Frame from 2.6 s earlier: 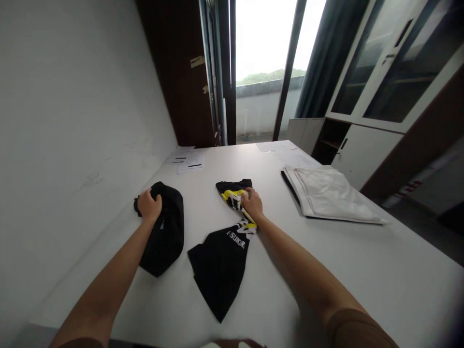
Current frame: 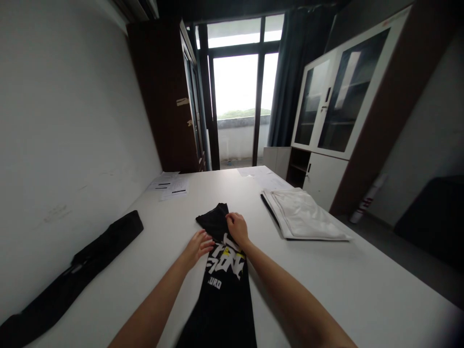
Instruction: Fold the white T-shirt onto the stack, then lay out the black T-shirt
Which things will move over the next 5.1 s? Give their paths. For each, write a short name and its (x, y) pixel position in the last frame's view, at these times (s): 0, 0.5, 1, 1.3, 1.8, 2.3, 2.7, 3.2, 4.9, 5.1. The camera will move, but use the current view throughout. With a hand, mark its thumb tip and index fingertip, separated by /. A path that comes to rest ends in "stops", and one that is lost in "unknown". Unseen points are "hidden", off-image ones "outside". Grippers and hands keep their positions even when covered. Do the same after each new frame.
black T-shirt with white and yellow print: (223, 273) (220, 272) (218, 277) (217, 274) (215, 271) (211, 272) (209, 275) (209, 275) (212, 250) (211, 247)
left hand: (208, 232)/(206, 231) (204, 237)/(203, 231) (209, 245)/(207, 246) (205, 250)/(207, 240) (193, 240)/(196, 243) (193, 239)/(194, 236) (198, 246)/(199, 240) (201, 245)/(200, 236) unknown
right hand: (228, 218)/(225, 217) (213, 229)/(212, 228) (213, 231)/(217, 220) (214, 236)/(211, 233) (232, 219)/(233, 218) (219, 227)/(219, 223) (215, 236)/(211, 233) (209, 231)/(207, 228) (241, 212)/(242, 217) (244, 211)/(244, 214)

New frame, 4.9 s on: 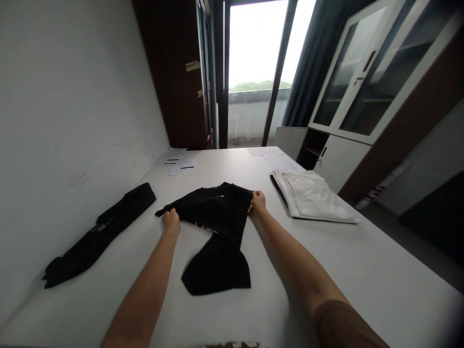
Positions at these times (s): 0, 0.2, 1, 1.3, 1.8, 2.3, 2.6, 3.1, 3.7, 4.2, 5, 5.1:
black T-shirt with white and yellow print: (221, 222) (221, 219) (214, 224) (211, 229) (215, 229) (208, 231) (209, 232) (210, 231) (227, 251) (224, 249) (209, 241) (209, 241)
right hand: (251, 190)/(252, 194) (255, 189)/(254, 192) (236, 203)/(240, 199) (237, 203)/(239, 196) (234, 209)/(231, 203) (232, 212)/(229, 205) (232, 211)/(230, 205) (235, 207)/(235, 201) (250, 199)/(250, 198) (256, 195)/(257, 190) (222, 218)/(221, 209) (219, 222)/(219, 211)

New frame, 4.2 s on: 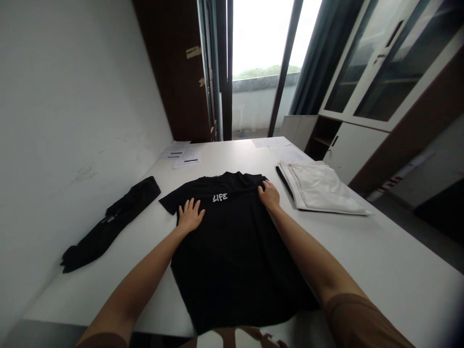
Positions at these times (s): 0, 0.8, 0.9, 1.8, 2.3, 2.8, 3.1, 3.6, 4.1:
black T-shirt with white and yellow print: (228, 240) (213, 233) (214, 232) (212, 237) (212, 230) (215, 224) stops
left hand: (203, 210)/(200, 202) (194, 196)/(190, 191) (196, 196)/(193, 192) (199, 194)/(199, 190) (200, 184)/(197, 180) (198, 178)/(195, 175) (212, 181)/(211, 178) (229, 190)/(227, 183) (242, 206)/(242, 196)
right hand: (260, 187)/(262, 182) (225, 210)/(225, 201) (223, 214)/(222, 203) (227, 191)/(228, 186) (235, 181)/(236, 175) (252, 174)/(255, 171) (251, 179)/(253, 179) (255, 179)/(255, 177) (262, 178)/(259, 178)

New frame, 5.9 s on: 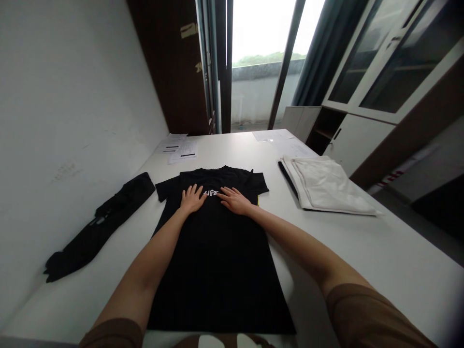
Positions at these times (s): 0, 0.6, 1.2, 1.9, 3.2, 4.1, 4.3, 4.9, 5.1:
left hand: (207, 195)/(202, 187) (184, 194)/(183, 189) (165, 269)/(156, 278) (202, 238)/(206, 236) (217, 207)/(217, 195) (194, 199)/(188, 191) (193, 200)/(186, 192) (184, 196)/(177, 193) (182, 194)/(175, 194)
right hand: (221, 204)/(216, 195) (234, 191)/(236, 182) (234, 191)/(235, 182) (230, 202)/(226, 194) (224, 205)/(216, 197) (226, 203)/(224, 193) unknown

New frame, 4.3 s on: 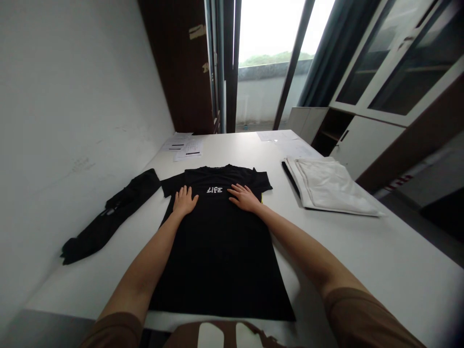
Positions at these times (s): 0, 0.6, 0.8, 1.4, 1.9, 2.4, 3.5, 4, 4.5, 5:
left hand: (197, 195)/(191, 188) (189, 191)/(182, 188) (188, 189)/(181, 189) (186, 188)/(180, 187) (185, 187)/(179, 185) (182, 188)/(177, 184) (246, 230)/(247, 214) (285, 302)/(297, 279) (253, 248)/(257, 227) (252, 238)/(253, 220)

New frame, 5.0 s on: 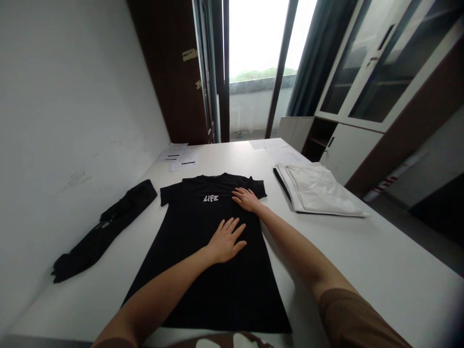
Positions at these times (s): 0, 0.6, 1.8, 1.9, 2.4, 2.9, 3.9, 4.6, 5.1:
black T-shirt with white and yellow print: (211, 239) (213, 239) (216, 235) (215, 235) (212, 232) (213, 231) stops
left hand: (245, 243)/(246, 225) (217, 212)/(216, 202) (219, 204)/(217, 195) (215, 197)/(214, 190) (192, 180)/(187, 177) (193, 179)/(190, 178) (233, 176)/(233, 174) (245, 186)/(241, 178) (223, 181)/(220, 175)
right hand: (234, 197)/(232, 190) (233, 194)/(235, 186) (236, 185)/(239, 179) (237, 185)/(239, 179) (254, 175)/(256, 173) (261, 180)/(265, 180) (260, 184)/(259, 184) (259, 183)/(256, 184) (263, 186)/(261, 187)

